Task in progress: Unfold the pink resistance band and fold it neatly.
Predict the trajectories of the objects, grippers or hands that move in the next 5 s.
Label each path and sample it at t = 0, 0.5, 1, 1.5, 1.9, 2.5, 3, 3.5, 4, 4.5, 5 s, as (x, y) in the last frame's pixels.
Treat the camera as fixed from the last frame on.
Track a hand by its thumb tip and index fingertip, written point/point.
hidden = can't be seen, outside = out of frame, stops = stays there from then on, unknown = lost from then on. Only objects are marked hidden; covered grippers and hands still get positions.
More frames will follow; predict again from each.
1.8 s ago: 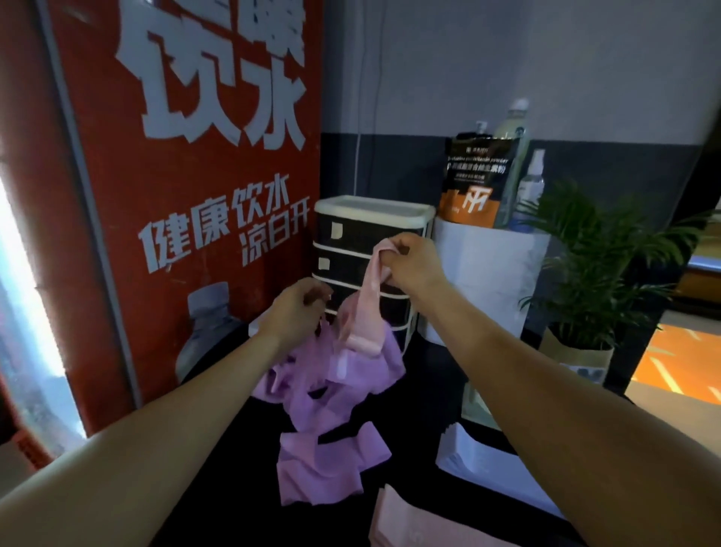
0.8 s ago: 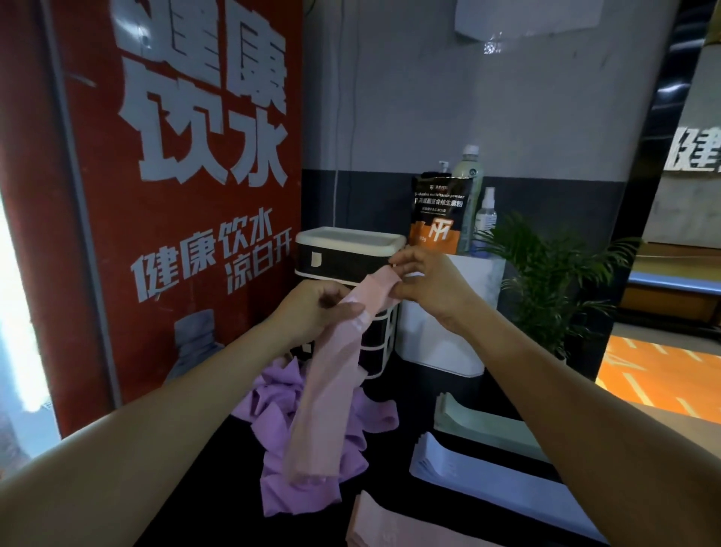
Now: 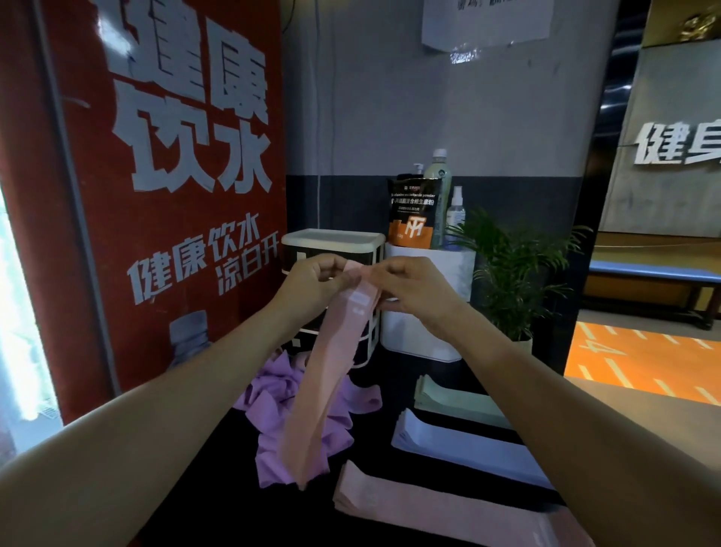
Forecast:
pink resistance band: (329, 367) (389, 352) (441, 416) (449, 471) (449, 498) (445, 502) (467, 509) (465, 511) (439, 518) stops
pink resistance band: (329, 371) (329, 371) (329, 371) (329, 371) (329, 371) (329, 371) (329, 371) (329, 371) (329, 371) (320, 360) (326, 338)
left hand: (359, 269)/(363, 272) (397, 336)/(403, 323) (388, 457)/(361, 452) (362, 444)/(353, 449) (360, 454)/(349, 455) (358, 471)/(339, 447) (451, 545)/(450, 469) (451, 530)/(450, 474) (348, 398)/(349, 380) (307, 370)/(307, 352) (312, 349)/(310, 329)
right hand: (366, 272)/(360, 279) (424, 281)/(425, 299) (558, 385)/(543, 390) (586, 477)/(579, 478) (595, 512)/(589, 538) (582, 528)/(583, 504) outside/(505, 491) (503, 543)/(498, 480) (385, 392)/(385, 380) (324, 372)/(344, 353) (346, 324)/(340, 320)

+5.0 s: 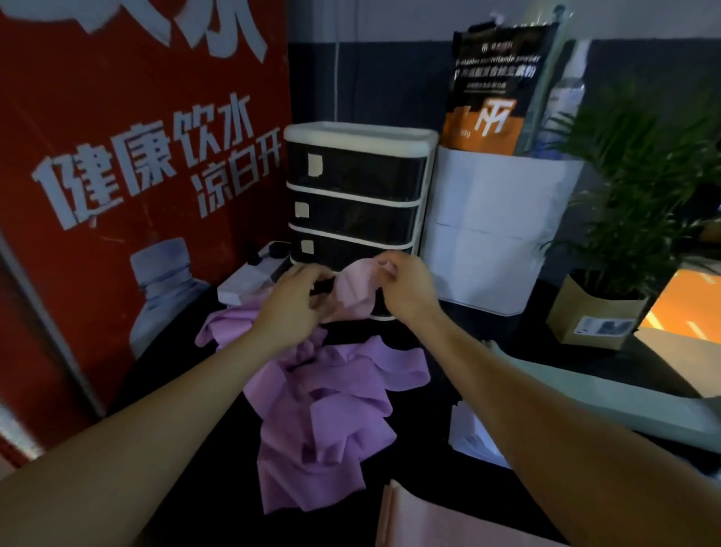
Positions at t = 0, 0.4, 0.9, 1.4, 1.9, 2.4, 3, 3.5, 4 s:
pink resistance band: (354, 289) (375, 274) (440, 311) (419, 337) (372, 352) (474, 363) (539, 390) (506, 459) (548, 535)
left hand: (333, 302)/(329, 272) (382, 249)/(370, 248) (421, 281)/(404, 230) (340, 216)/(369, 226) (417, 179)/(442, 182) (559, 180)/(550, 156) (487, 254)/(497, 242) (387, 378)/(386, 356) (395, 500)/(400, 486)
right hand: (383, 268)/(373, 261) (418, 191)/(402, 196) (476, 215)/(504, 195) (483, 264)/(487, 278) (448, 201)/(440, 212) (550, 150)/(540, 151) (605, 499)/(622, 511) outside outside

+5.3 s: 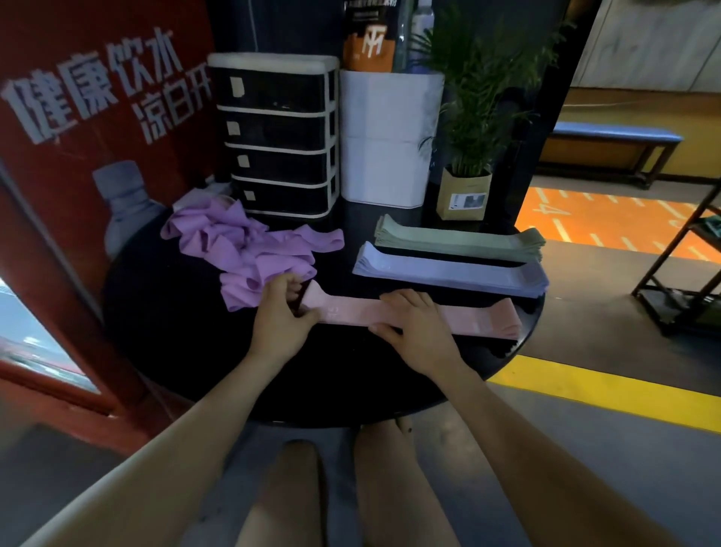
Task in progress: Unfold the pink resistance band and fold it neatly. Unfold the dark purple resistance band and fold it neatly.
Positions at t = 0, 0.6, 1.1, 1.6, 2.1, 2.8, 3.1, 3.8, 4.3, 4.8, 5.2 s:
pink resistance band: hidden hidden hidden (220, 195) (234, 193) (284, 222) (280, 225) (290, 156) (302, 148) (344, 170) (366, 184)
pile of purple resistance bands: (246, 250) (246, 250) (246, 250) (248, 248) (256, 248) (260, 249) (260, 249) (263, 246) (264, 252) stops
left hand: (320, 311)/(304, 281) (328, 312)/(310, 276) (256, 248)/(250, 230) (199, 198)/(194, 189) (222, 208)/(223, 197) (264, 250)/(265, 248) (261, 254)/(263, 242) (267, 246)/(260, 229) (278, 105)/(285, 107) (323, 121)/(332, 108) (341, 97)/(327, 97)
right hand: (372, 323)/(381, 294) (371, 322)/(379, 294) (311, 251)/(311, 237) (254, 208)/(255, 199) (265, 209)/(268, 200) (296, 226)/(299, 221) (294, 227)/(294, 228) (299, 120)/(293, 128) (316, 80)/(297, 72) (347, 108)/(333, 112) (364, 80)/(354, 88)

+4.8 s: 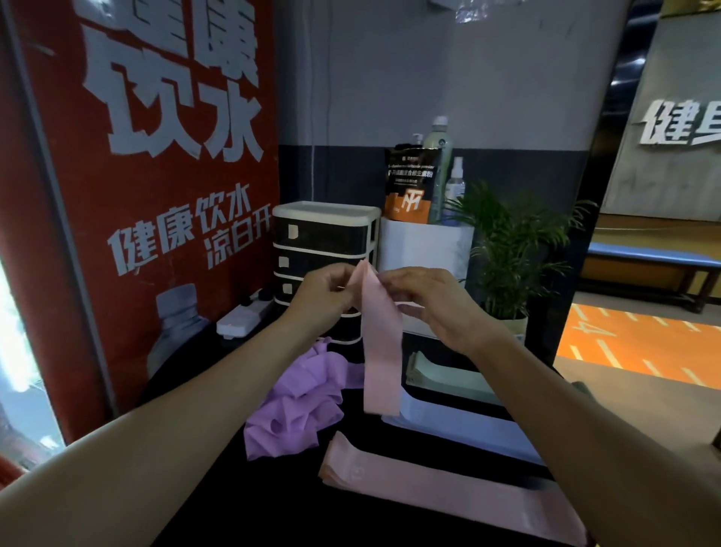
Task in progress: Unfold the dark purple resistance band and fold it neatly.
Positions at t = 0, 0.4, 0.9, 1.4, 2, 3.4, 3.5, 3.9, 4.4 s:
pink resistance band: (381, 336) (401, 350) (385, 336) (431, 405) (445, 456) (441, 502) (437, 497) (438, 490) (438, 488)
left hand: (364, 286)/(373, 278) (383, 271)/(369, 265) (410, 309)/(410, 324) (355, 420)/(322, 418) (338, 411)/(339, 418) (359, 489)/(361, 424) (356, 499)/(361, 427) (354, 481)/(354, 422) (354, 478)/(357, 436)
right hand: (387, 281)/(374, 284) (404, 257)/(394, 264) (459, 275)/(463, 271) (525, 383)/(529, 376) (560, 460)/(568, 452) (456, 516)/(457, 452) (444, 524)/(446, 454) (448, 504)/(450, 455) (449, 503)/(450, 456)

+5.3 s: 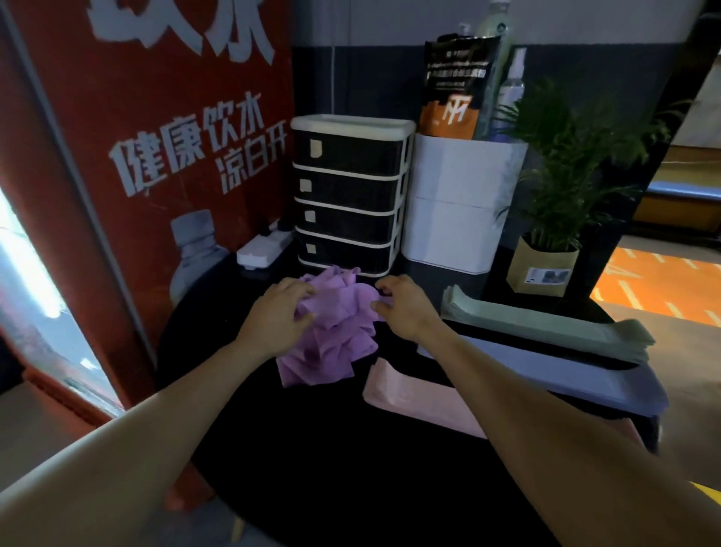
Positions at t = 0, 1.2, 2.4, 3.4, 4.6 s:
purple resistance band: hidden (338, 202) (304, 236) (367, 227) (391, 294)
left hand: (313, 314)/(313, 292) (311, 176)/(323, 181) (306, 165)/(325, 152) (341, 253)/(328, 219) (325, 260)/(311, 252)
right hand: (375, 304)/(377, 288) (371, 164)/(361, 169) (321, 156)/(318, 167) (384, 124)/(375, 123) (425, 237)/(420, 245)

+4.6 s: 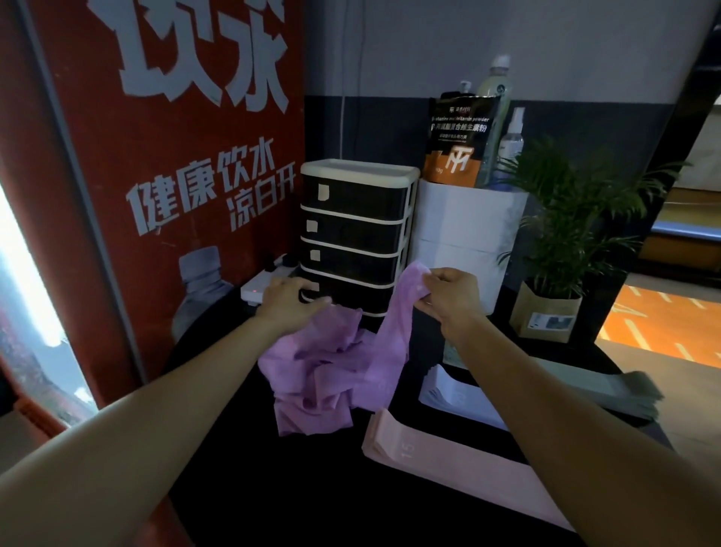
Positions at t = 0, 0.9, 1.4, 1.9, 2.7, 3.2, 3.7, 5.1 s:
pile of purple resistance bands: (321, 370) (317, 402) stops
purple resistance band: (392, 338) (396, 312) (381, 390) (371, 535) (384, 541) (388, 539) (370, 532) (370, 532)
left hand: (327, 302)/(314, 293) (338, 341)/(310, 359) (267, 372)/(260, 375) (237, 473)/(261, 472) (260, 484)/(257, 459) (337, 546)/(351, 513) (336, 462)/(345, 443) (312, 276)/(314, 280)
right hand: (426, 283)/(421, 291) (507, 258)/(499, 255) (505, 387)/(504, 375) outside/(505, 527) outside/(541, 546) outside/(443, 536) (418, 464)/(414, 454) (369, 242)/(361, 244)

